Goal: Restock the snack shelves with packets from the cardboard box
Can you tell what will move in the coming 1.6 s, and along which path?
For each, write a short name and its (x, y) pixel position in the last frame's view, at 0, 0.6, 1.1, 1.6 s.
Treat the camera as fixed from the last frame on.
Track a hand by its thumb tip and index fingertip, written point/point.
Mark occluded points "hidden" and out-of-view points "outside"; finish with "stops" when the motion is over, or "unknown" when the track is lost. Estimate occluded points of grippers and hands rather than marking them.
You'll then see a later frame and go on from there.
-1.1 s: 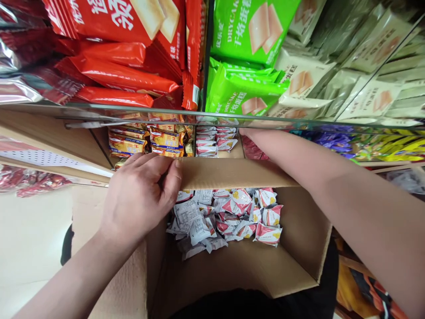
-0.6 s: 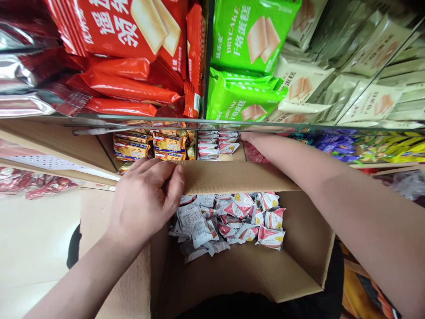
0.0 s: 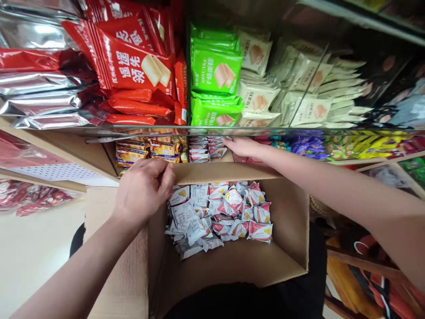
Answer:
pink and white snack packet: (256, 195) (249, 189) (255, 221) (250, 225)
left hand: (172, 168)/(168, 179) (171, 166)/(165, 176) (256, 223)/(254, 219) (244, 209)/(235, 225)
right hand: (222, 141)/(224, 142) (248, 196)/(255, 181) (246, 239)/(248, 209) (280, 211)/(276, 230)

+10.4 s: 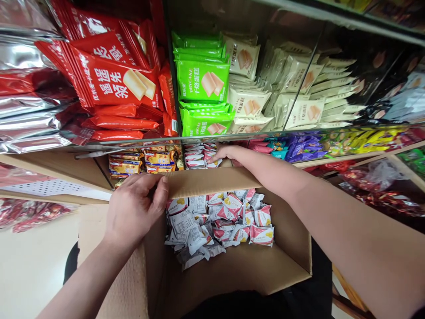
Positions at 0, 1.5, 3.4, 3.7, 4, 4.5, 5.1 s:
pink and white snack packet: hidden hidden hidden hidden hidden (232, 204) (252, 244)
left hand: (166, 182)/(165, 187) (165, 182)/(163, 187) (162, 182)/(161, 188) (159, 182)/(157, 188) (160, 178)/(158, 182) (195, 227)/(209, 217) (249, 231)/(237, 231)

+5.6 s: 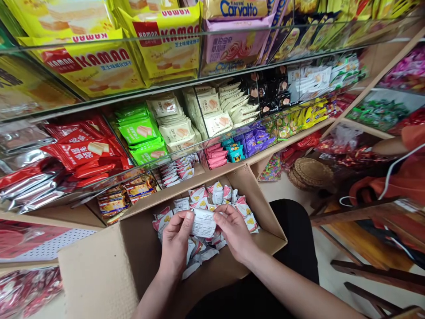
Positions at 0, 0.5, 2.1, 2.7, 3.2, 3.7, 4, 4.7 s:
pink and white snack packet: (203, 223) (210, 225) (203, 168) hidden hidden hidden (183, 167) hidden
left hand: (191, 216)/(195, 218) (197, 218)/(196, 229) (143, 205)/(143, 195) (137, 202)/(142, 207) (138, 203)/(142, 209) (137, 203)/(141, 206) (137, 202)/(142, 205) (135, 201)/(136, 201)
right hand: (214, 214)/(216, 214) (224, 206)/(227, 216) (210, 175)/(203, 164) unknown

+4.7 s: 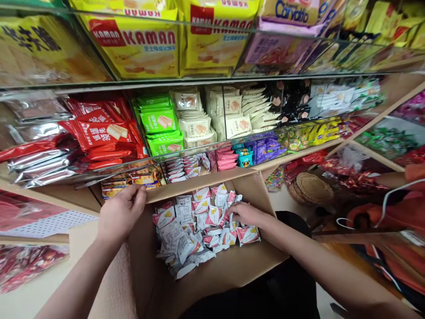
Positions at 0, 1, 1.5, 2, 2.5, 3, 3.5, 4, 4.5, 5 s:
pink and white snack packet: (234, 215) (211, 235) (207, 246) (207, 168) (205, 164) stops
pink and white snack packet: (248, 235) (248, 235) (248, 235) (248, 235) (248, 235) (248, 235) (248, 235) (243, 233) (241, 229) (217, 228)
left hand: (144, 191)/(144, 191) (199, 223)/(199, 223) (189, 229)/(194, 219) (146, 190)/(145, 197) (145, 193)/(146, 202) (146, 194)/(147, 203) (145, 194)/(147, 202) (146, 192)/(145, 201) (152, 203)/(153, 192) (211, 230)/(213, 218)
right hand: (233, 219)/(228, 217) (220, 211)/(222, 226) (214, 242)/(216, 235) (212, 169)/(212, 166) (203, 166)/(204, 164) unknown

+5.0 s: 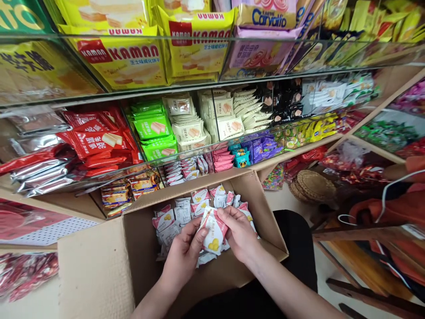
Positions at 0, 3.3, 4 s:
left hand: (206, 231)/(209, 219) (148, 202)/(148, 209) (147, 199)/(145, 208)
right hand: (219, 210)/(223, 220) (186, 177)/(188, 178) (189, 268)/(189, 245)

